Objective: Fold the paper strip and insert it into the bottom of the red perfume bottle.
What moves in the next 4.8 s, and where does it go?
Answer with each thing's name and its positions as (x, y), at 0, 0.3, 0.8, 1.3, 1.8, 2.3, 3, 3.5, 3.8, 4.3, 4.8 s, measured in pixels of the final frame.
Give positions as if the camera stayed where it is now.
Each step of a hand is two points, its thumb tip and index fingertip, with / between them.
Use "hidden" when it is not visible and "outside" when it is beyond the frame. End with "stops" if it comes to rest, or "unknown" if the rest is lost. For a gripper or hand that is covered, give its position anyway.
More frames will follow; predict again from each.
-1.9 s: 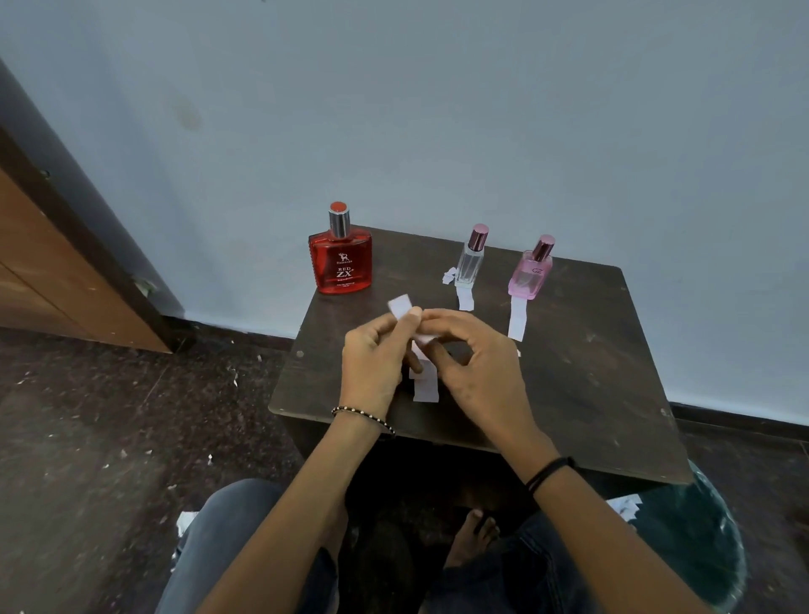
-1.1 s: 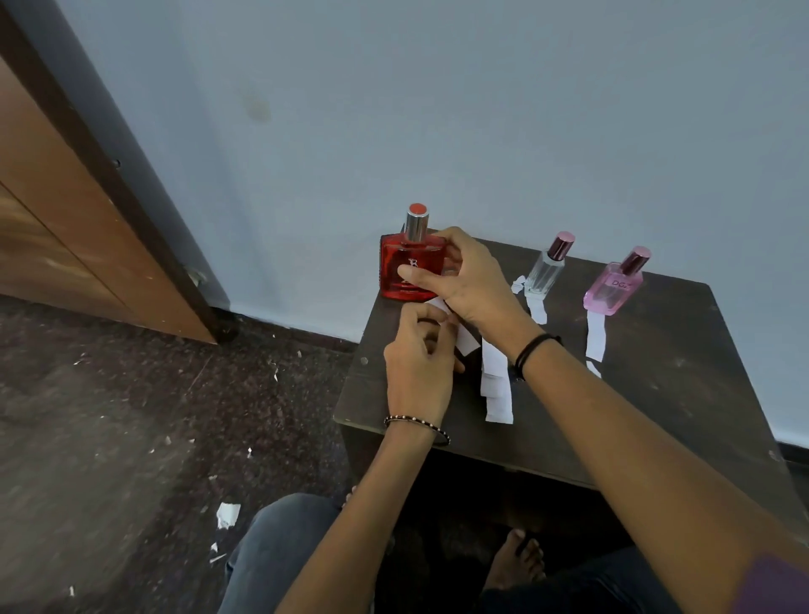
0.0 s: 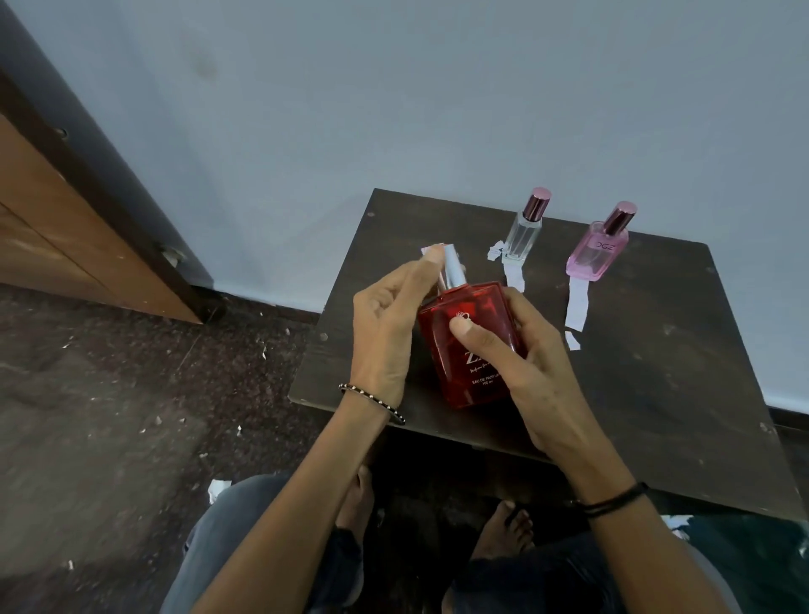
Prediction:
red perfume bottle: (473, 344) (471, 344) (464, 331) (470, 350) (496, 332) (521, 334) (510, 334) (475, 339) (474, 337) (529, 330) (477, 355)
silver cap with red top: (445, 267) (439, 267) (424, 265) (429, 270) (412, 265) (417, 266) (424, 269) (431, 276) (432, 276) (416, 266) (409, 262)
folded white paper strip: (451, 267) (449, 278) (436, 277) (441, 280) (427, 290) (432, 293) (446, 291) (450, 298) (452, 297) (445, 275) (439, 273)
left hand: (439, 252)/(458, 267) (450, 258)/(463, 278) (435, 255)/(448, 281) (444, 260)/(454, 284) (414, 249)/(432, 266) (420, 250)/(437, 266) (432, 255)/(447, 264) (441, 259)/(458, 275) (438, 258)/(457, 272) (417, 252)/(438, 257) (412, 245)/(435, 258)
right hand: (458, 315)/(458, 292) (452, 321)/(463, 289) (429, 333)/(473, 296) (452, 328)/(465, 316) (490, 310)/(465, 285) (532, 301)/(468, 254) (483, 333)/(496, 244) (436, 358)/(459, 275) (437, 355)/(466, 275) (526, 305)/(482, 284) (480, 297)/(446, 322)

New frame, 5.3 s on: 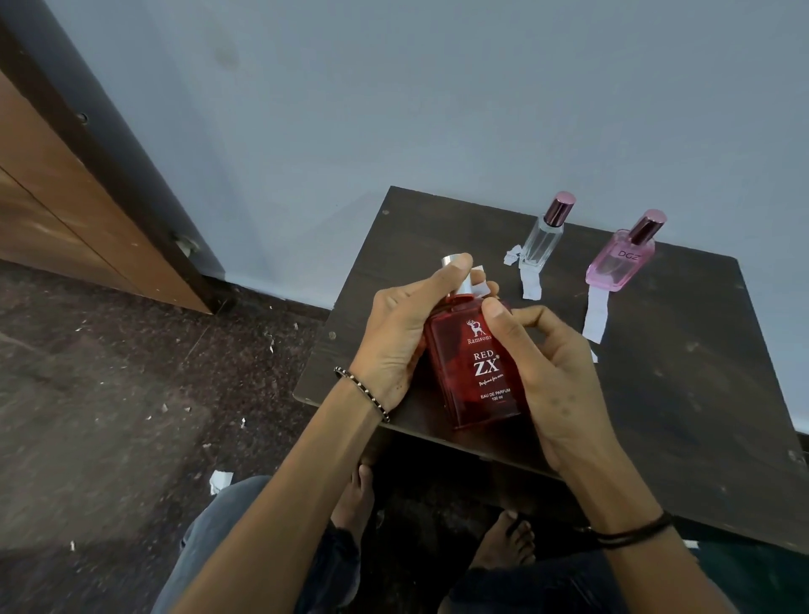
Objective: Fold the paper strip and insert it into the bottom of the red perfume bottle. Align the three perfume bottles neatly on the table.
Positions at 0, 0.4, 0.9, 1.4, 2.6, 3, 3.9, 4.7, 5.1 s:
red perfume bottle: (478, 361) (484, 359) (509, 358) (563, 381) (775, 279) (757, 271) (727, 276) stops
silver cap with red top: (456, 275) (469, 277) (498, 268) (578, 287) outside outside (787, 228) stops
folded white paper strip: (478, 282) (481, 287) (513, 287) (576, 304) (694, 342) (686, 330) stops
small white paper scrap: (594, 356) (594, 356) (594, 356) (594, 356) (594, 356) (594, 356) (594, 356) (594, 356) (573, 357)
left hand: (468, 263)/(484, 285) (485, 265)/(485, 287) (511, 253)/(519, 283) (574, 284)/(568, 309) (689, 349)/(683, 333) (672, 326)/(681, 322) (656, 333)/(681, 329) (517, 290)/(525, 298) (489, 272)/(503, 241)
right hand: (493, 305)/(485, 320) (514, 297)/(509, 303) (537, 307)/(543, 304) (607, 318)/(603, 328) (770, 263)/(783, 243) (747, 264)/(773, 238) (716, 309)/(747, 272) (616, 347)/(632, 323) (593, 355)/(585, 345)

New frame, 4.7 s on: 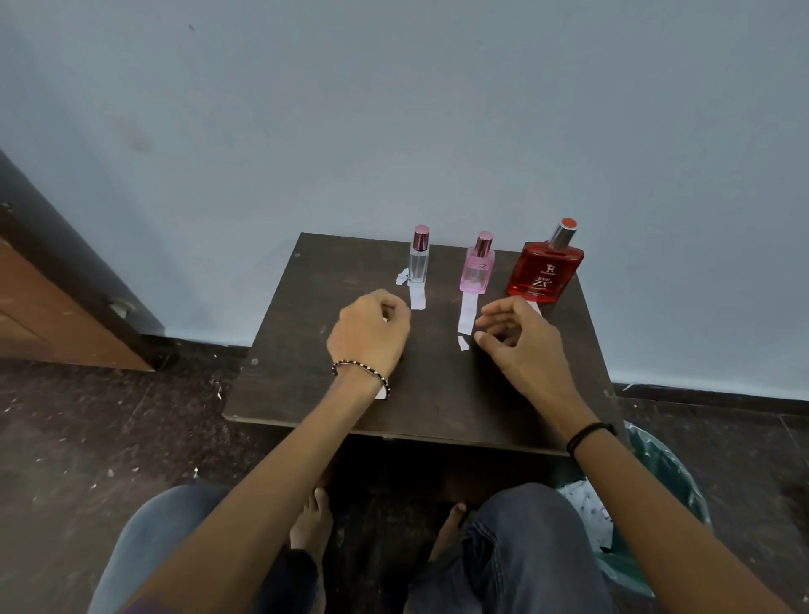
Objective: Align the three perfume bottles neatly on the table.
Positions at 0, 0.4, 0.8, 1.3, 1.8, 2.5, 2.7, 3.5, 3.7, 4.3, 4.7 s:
small white paper scrap: (463, 343) (447, 347) (430, 343) (433, 347) (414, 351) (387, 357) (386, 355) (390, 358) (391, 357) (394, 358) (392, 367)
crumpled white paper scrap: (403, 276) (403, 276) (403, 275) (408, 268) (388, 292) (357, 331) stops
left hand: (395, 303)/(404, 308) (381, 292)/(390, 267) (388, 292)/(397, 269) (393, 285)/(404, 262) (375, 325)/(383, 298) (317, 345)/(332, 317) (339, 344)/(337, 326) (346, 340)/(345, 325) stops
right hand: (479, 335)/(486, 315) (461, 343)/(453, 336) (434, 344)/(427, 326) (442, 353)/(431, 330) (413, 380)/(421, 336) (374, 381)/(385, 343) (382, 386)/(388, 357) (407, 366)/(408, 338) (397, 362)/(387, 332) (398, 365)/(399, 353) (400, 372)/(394, 356)

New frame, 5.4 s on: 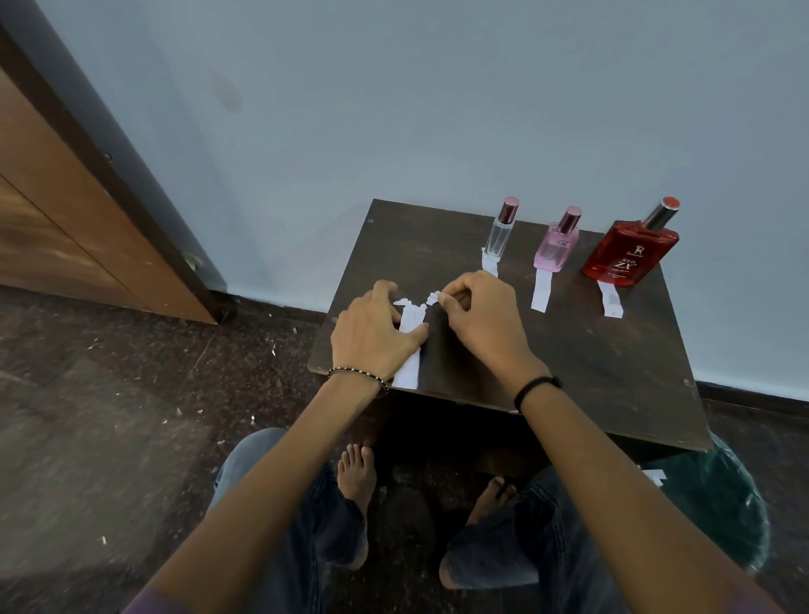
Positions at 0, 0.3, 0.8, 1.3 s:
stack of white paper strips: (410, 346) (386, 336) (367, 322) (386, 337)
small white paper scrap: (436, 296) (418, 300) (392, 314) hidden
crumpled white paper scrap: (431, 300) (415, 304) (391, 318) hidden
left hand: (428, 321)/(397, 287) (405, 309)/(371, 274) (374, 288)/(343, 270) (386, 292)/(371, 292)
right hand: (445, 291)/(445, 298) (428, 293)/(421, 291) (420, 315)/(389, 285) (435, 313)/(423, 300)

